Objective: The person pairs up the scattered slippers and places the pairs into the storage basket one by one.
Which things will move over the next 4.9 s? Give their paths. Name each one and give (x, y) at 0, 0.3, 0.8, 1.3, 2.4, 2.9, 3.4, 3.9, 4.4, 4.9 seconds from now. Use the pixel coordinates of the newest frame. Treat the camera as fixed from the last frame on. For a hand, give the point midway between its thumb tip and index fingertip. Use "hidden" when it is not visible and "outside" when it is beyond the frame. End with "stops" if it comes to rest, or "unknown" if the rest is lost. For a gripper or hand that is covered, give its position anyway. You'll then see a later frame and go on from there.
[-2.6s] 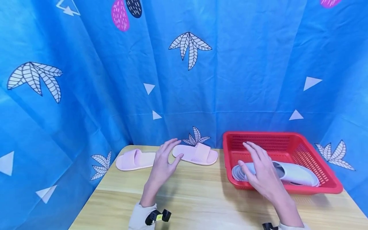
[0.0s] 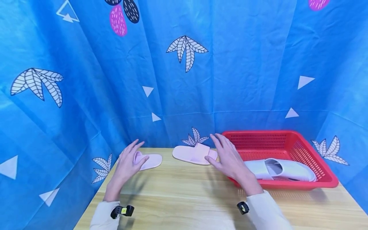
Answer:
left hand: (143, 151) (139, 152) (136, 152) (135, 153) (136, 156) (136, 158) (137, 161) stops
right hand: (206, 148) (202, 147) (197, 147) (194, 149) (192, 152) (192, 153) (193, 154) (195, 153) (194, 156) (192, 152)

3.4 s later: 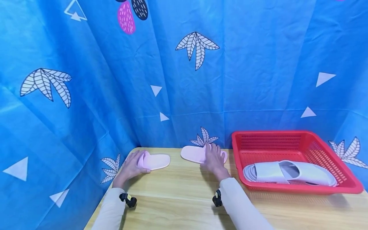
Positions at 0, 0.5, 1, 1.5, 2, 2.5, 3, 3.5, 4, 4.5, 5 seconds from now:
pink slipper: (148, 162) (148, 162) (148, 163) (148, 163) (148, 158) (149, 154) (147, 150) (150, 144) (158, 141) (163, 140) (167, 141)
pink slipper: (203, 155) (204, 155) (205, 156) (203, 154) (206, 147) (214, 143) (219, 142) (232, 140) (247, 137) (254, 138) (253, 140)
left hand: (145, 161) (144, 162) (143, 163) (143, 163) (143, 158) (143, 154) (142, 150) (145, 145) (153, 142) (158, 142) (162, 143)
right hand: (202, 155) (204, 154) (203, 157) (201, 153) (205, 146) (213, 143) (221, 143) (235, 144) (252, 141) (262, 143) (264, 145)

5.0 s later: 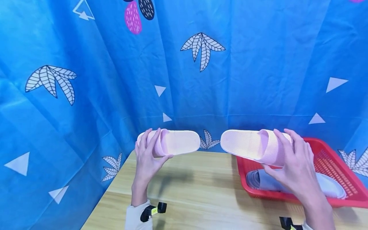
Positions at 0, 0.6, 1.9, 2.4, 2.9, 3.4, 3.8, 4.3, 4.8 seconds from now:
pink slipper: (168, 142) (174, 143) (185, 147) (188, 148) (191, 149) (193, 150) (194, 152) (196, 155) (199, 157)
pink slipper: (258, 146) (255, 146) (243, 149) (240, 150) (234, 151) (230, 152) (226, 154) (222, 157) (219, 159)
left hand: (163, 144) (170, 144) (181, 147) (185, 149) (190, 150) (193, 152) (197, 153) (201, 156) (204, 160)
right hand: (269, 151) (266, 152) (255, 155) (252, 156) (245, 157) (241, 157) (235, 159) (232, 162) (228, 163)

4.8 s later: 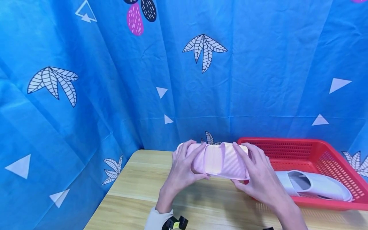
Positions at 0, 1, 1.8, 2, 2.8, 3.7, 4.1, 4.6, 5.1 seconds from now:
right hand: (232, 165) (230, 167) (227, 169) (227, 169) (225, 169) (250, 169) (268, 177) (281, 189) (295, 197)

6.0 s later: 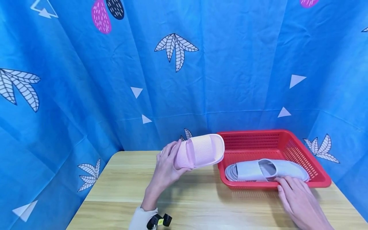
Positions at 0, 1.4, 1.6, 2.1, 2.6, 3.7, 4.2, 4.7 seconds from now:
pink slipper: (184, 155) (217, 143) (221, 143) (234, 140) (242, 142) (242, 149) stops
pink slipper: (199, 151) (233, 140) (238, 141) (252, 142) (259, 143) (256, 147) stops
left hand: (183, 156) (215, 143) (221, 144) (234, 141) (242, 142) (240, 148) (241, 148) (234, 152)
right hand: (274, 186) (275, 187) (275, 187) (275, 187) (275, 187) (274, 187) (274, 187) (273, 174)

